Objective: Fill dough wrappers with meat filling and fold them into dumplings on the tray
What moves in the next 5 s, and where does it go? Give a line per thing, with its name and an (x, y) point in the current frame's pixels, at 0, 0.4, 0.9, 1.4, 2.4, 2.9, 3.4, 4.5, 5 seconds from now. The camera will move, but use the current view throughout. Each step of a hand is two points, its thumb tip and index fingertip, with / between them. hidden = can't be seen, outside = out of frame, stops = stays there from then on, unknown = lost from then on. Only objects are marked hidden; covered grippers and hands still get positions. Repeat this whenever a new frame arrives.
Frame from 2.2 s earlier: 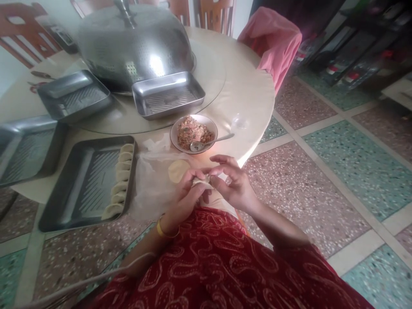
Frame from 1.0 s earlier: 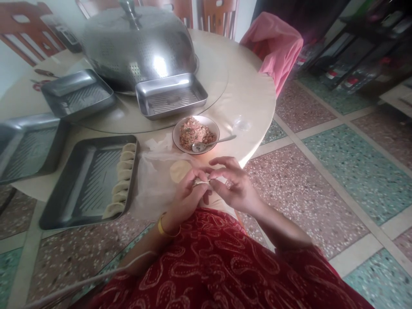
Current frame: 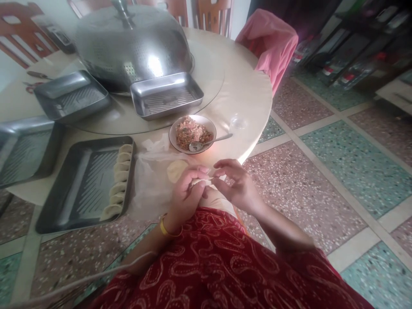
left hand: (202, 181)/(206, 180) (206, 182)/(210, 180) (205, 181)/(207, 179) (209, 183)/(210, 182) (208, 178)/(210, 171) (206, 177)/(208, 174) (207, 176)/(209, 175) (240, 199)/(244, 203) (240, 206)/(239, 209)
right hand: (213, 179)/(212, 179) (213, 177)/(208, 177) (212, 180)/(212, 179) (215, 175)/(216, 176) (213, 180)/(208, 174) (212, 180)/(211, 176) (213, 182)/(210, 176) (244, 162)/(217, 161) (238, 164)/(216, 178)

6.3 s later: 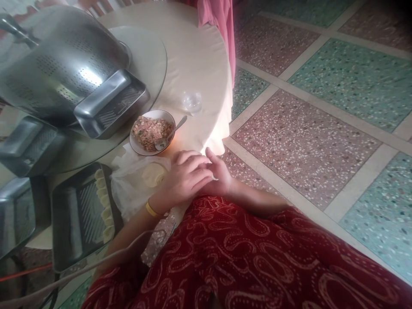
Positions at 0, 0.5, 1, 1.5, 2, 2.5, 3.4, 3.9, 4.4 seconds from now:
folded dumpling: (213, 178) (213, 179) (211, 177) (210, 177) (207, 177) (205, 176) (205, 177) (204, 175) (203, 173)
left hand: (210, 176)/(209, 176) (211, 178)/(213, 174) (209, 182)/(213, 170) (206, 180)/(207, 172) (199, 176)/(201, 173) (197, 176)/(196, 173) (198, 178)/(198, 176) (199, 178)/(197, 173) (195, 178)/(195, 179)
right hand: (205, 146)/(194, 162) (204, 148)/(194, 162) (204, 148)/(192, 164) (204, 150)/(186, 155) (209, 147)/(188, 150) (211, 146)/(191, 145) (211, 148)/(190, 147) (212, 147)/(192, 145) (216, 144)/(194, 142)

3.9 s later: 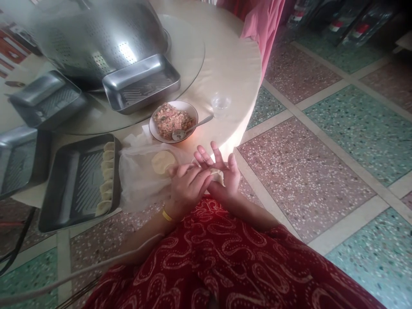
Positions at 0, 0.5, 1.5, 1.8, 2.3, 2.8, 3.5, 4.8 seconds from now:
folded dumpling: (217, 176) (216, 174) (215, 181) (215, 181) (211, 184) (196, 187) (168, 192) (104, 154)
left hand: (210, 177)/(210, 172) (207, 176)/(207, 177) (209, 179)/(211, 177) (211, 183)/(213, 176) (214, 189)/(214, 172) (197, 191)/(201, 181) (171, 201)/(175, 186) (102, 155)/(106, 151)
right hand: (231, 152)/(213, 143) (235, 149)/(216, 141) (223, 153)/(203, 148) (221, 153)/(202, 150) (219, 153)/(199, 151) (205, 161)/(189, 161) (176, 164)/(158, 164) unknown

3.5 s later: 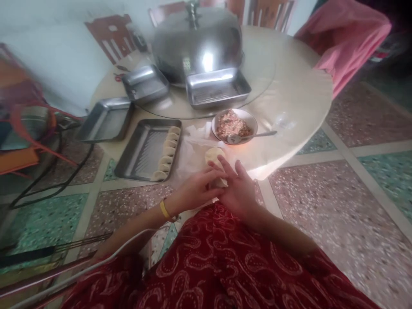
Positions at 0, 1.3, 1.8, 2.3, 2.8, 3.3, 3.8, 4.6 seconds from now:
folded dumpling: (220, 182) (165, 133) (162, 130) stops
left hand: (222, 191)/(229, 179) (164, 134)/(167, 131) (162, 133)/(163, 127) (138, 140)/(148, 141) (205, 167)/(209, 168) (207, 154)/(206, 151) (217, 160)/(214, 161) (211, 152)/(210, 158)

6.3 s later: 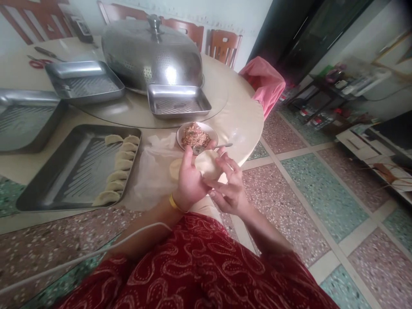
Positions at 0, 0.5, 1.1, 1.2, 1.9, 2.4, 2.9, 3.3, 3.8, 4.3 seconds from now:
round dough wrapper: (209, 164) (208, 163) (201, 161) (202, 161) (199, 162) (201, 162) (199, 160) (198, 161) (199, 162) (201, 165)
left hand: (191, 143)/(218, 143) (199, 150)/(211, 144) (191, 147)/(205, 139) (186, 145)/(206, 140) (177, 144)/(202, 136) stops
right hand: (207, 190)/(202, 180) (206, 174)/(207, 168) (202, 176)/(199, 172) (201, 178)/(197, 171) (205, 187)/(200, 181) (202, 180)/(203, 175) (201, 173)/(196, 171) (204, 177)/(198, 172) (203, 189)/(197, 180) (202, 189)/(198, 181)

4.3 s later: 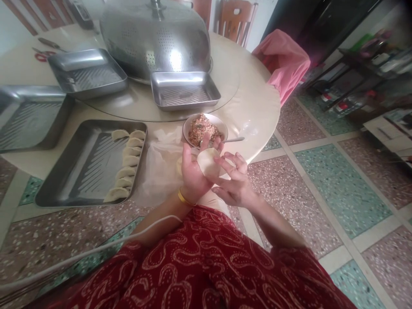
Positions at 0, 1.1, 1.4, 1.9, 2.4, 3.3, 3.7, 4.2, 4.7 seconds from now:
round dough wrapper: (209, 162) (214, 174) (213, 174) (212, 173) (206, 175) (201, 169) (199, 169) (197, 172) (195, 174)
metal spoon: (227, 141) (227, 141) (227, 141) (227, 141) (219, 140) (221, 125) (216, 132) (218, 131) (212, 135)
left hand: (186, 142)/(209, 131) (195, 149)/(220, 144) (195, 150)/(222, 145) (196, 156)/(223, 153) (192, 158)/(214, 157) (189, 154)/(206, 151) (187, 154)/(204, 151) (185, 156)/(203, 153) (182, 159)/(201, 154)
right hand: (211, 187)/(206, 180) (218, 163)/(216, 163) (216, 163)/(215, 164) (215, 161)/(214, 161) (227, 146)/(223, 145) (231, 132)/(226, 136) (227, 139)/(222, 145) (225, 125)/(224, 138) (217, 146)/(212, 148)

